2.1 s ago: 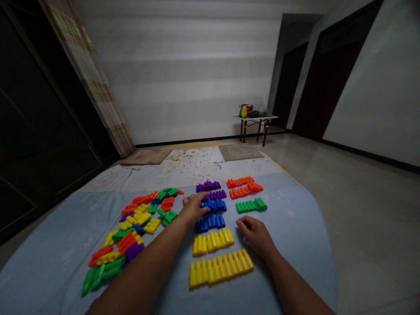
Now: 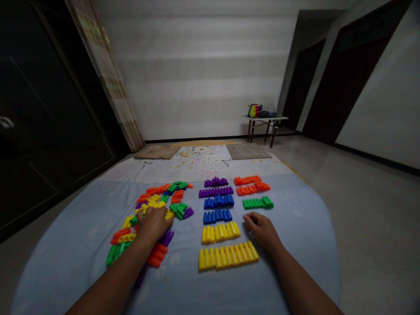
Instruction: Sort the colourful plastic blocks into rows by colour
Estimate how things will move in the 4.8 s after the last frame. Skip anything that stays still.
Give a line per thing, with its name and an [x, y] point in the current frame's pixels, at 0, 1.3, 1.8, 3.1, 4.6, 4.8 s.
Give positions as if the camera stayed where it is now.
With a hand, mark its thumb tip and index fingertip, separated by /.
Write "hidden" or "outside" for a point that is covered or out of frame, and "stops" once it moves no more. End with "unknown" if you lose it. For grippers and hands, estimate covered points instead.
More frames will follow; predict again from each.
yellow plastic block: [168, 215] [212, 242] [244, 246] [247, 249] stops
left hand: [173, 217]/[168, 215] [208, 253]/[209, 236] [242, 256]/[243, 239] [188, 242]/[190, 241] [187, 249]/[191, 254] [188, 250]/[191, 256]
right hand: [245, 217]/[244, 223] [247, 215]/[246, 221] [249, 214]/[246, 219] [252, 222]/[250, 222] [253, 225]/[251, 225] [253, 226]/[251, 225]

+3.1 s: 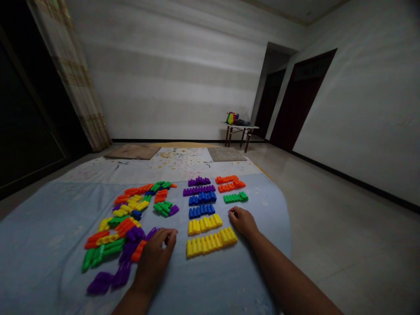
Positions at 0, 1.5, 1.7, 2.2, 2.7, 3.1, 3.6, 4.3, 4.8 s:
green plastic block: [159, 207] [159, 207] [159, 207] [158, 204] [156, 201] [161, 201] [196, 199] [229, 205] [235, 211]
green plastic block: [164, 213] [164, 213] [164, 213] [160, 212] [155, 211] [169, 209] [188, 206] [179, 215] [174, 223]
left hand: [177, 234]/[177, 235] [177, 240]/[179, 245] [177, 241]/[179, 247] [161, 217]/[168, 205] [159, 206]/[160, 206] [162, 205]/[161, 203] [195, 207]/[195, 199] [186, 215]/[183, 206] [176, 226]/[175, 222]
right hand: [231, 214]/[229, 215] [233, 216]/[230, 217] [233, 216]/[230, 217] [232, 215]/[230, 216] [232, 214]/[230, 216] [232, 213]/[230, 216] [228, 210]/[224, 208] [230, 203]/[228, 207] [233, 215]/[233, 206]

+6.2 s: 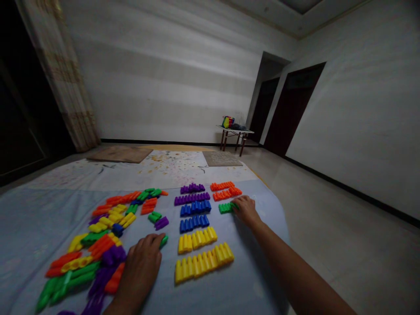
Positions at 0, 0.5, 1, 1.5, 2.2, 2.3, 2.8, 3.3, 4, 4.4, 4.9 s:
green plastic block: [164, 241] [167, 234] [172, 236] [229, 201] [229, 204] stops
green plastic block: [155, 216] [155, 216] [155, 216] [155, 216] [155, 216] [155, 216] [155, 216] [155, 216] [153, 218] [163, 204] [220, 203]
left hand: [154, 250]/[165, 237] [168, 240]/[164, 225] [173, 242]/[168, 227] [168, 241]/[166, 229] [168, 241]/[167, 230] [167, 242]/[167, 231] [165, 245]/[170, 235] [169, 249]/[175, 240] [170, 255]/[179, 251] [171, 253]/[179, 252] [173, 253]/[179, 250]
right hand: [234, 209]/[231, 204] [192, 237]/[187, 221] [175, 251]/[174, 229] [230, 206]/[226, 198] [235, 209]/[226, 201] [235, 209]/[225, 201] [231, 219]/[228, 216] [228, 225]/[226, 221] [150, 222]/[155, 214] [164, 210]/[166, 200] [219, 207]/[222, 203]

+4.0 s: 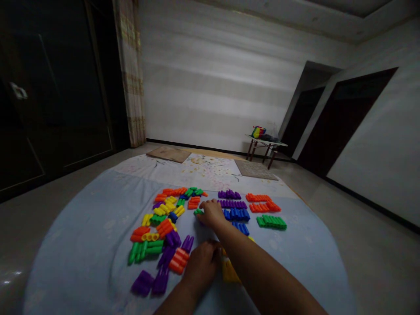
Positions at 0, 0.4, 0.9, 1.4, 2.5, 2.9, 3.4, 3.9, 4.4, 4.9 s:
green plastic block: [199, 212] [209, 201] [260, 212] [259, 215] [259, 216] stops
left hand: [218, 249]/[223, 248] [219, 248]/[223, 249] [220, 248]/[223, 247] [220, 248]/[224, 247] [221, 247]/[223, 246] [220, 247]/[222, 245] [221, 246]/[222, 244] [219, 252]/[224, 252] [188, 242]/[187, 225] [186, 235]/[178, 218]
right hand: [198, 215]/[200, 209] [211, 207]/[211, 199] [259, 217]/[261, 214] [258, 218]/[262, 217] [260, 220]/[262, 217] [254, 223]/[255, 215] [274, 230]/[270, 231] [275, 242]/[271, 239] stops

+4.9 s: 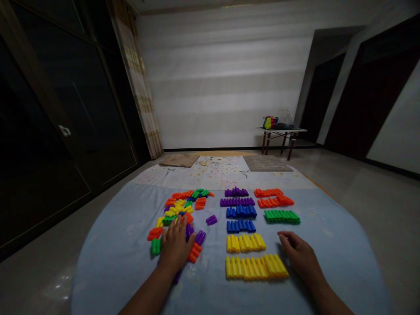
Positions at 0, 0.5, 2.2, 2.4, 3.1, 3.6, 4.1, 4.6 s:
orange plastic block: hidden hidden hidden hidden [154, 215] [154, 215] [157, 219] [173, 206]
pile of mixed-colour blocks: [175, 220] [175, 220] hidden [179, 221] [177, 229] stops
left hand: [193, 234]/[185, 219] [212, 199]/[209, 194] unknown

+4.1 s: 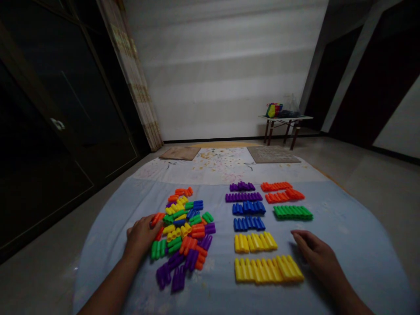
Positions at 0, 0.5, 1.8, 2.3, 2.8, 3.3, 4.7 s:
orange plastic block: [157, 220] [174, 206] [218, 210] [214, 211] stops
pile of mixed-colour blocks: [182, 233] [182, 233] [182, 233] [182, 233] [182, 233] [182, 233] [184, 223]
left hand: [162, 220]/[160, 217] [183, 203]/[185, 205] [218, 214]/[218, 210] [227, 235]/[228, 232] [227, 239]/[230, 237] [213, 227]/[215, 226] [151, 217]/[157, 214]
right hand: [294, 237]/[291, 236] [294, 236]/[291, 236] [293, 235]/[289, 235] [293, 234]/[289, 235] [293, 237]/[290, 236] [293, 238]/[291, 236] [181, 254]/[178, 240]

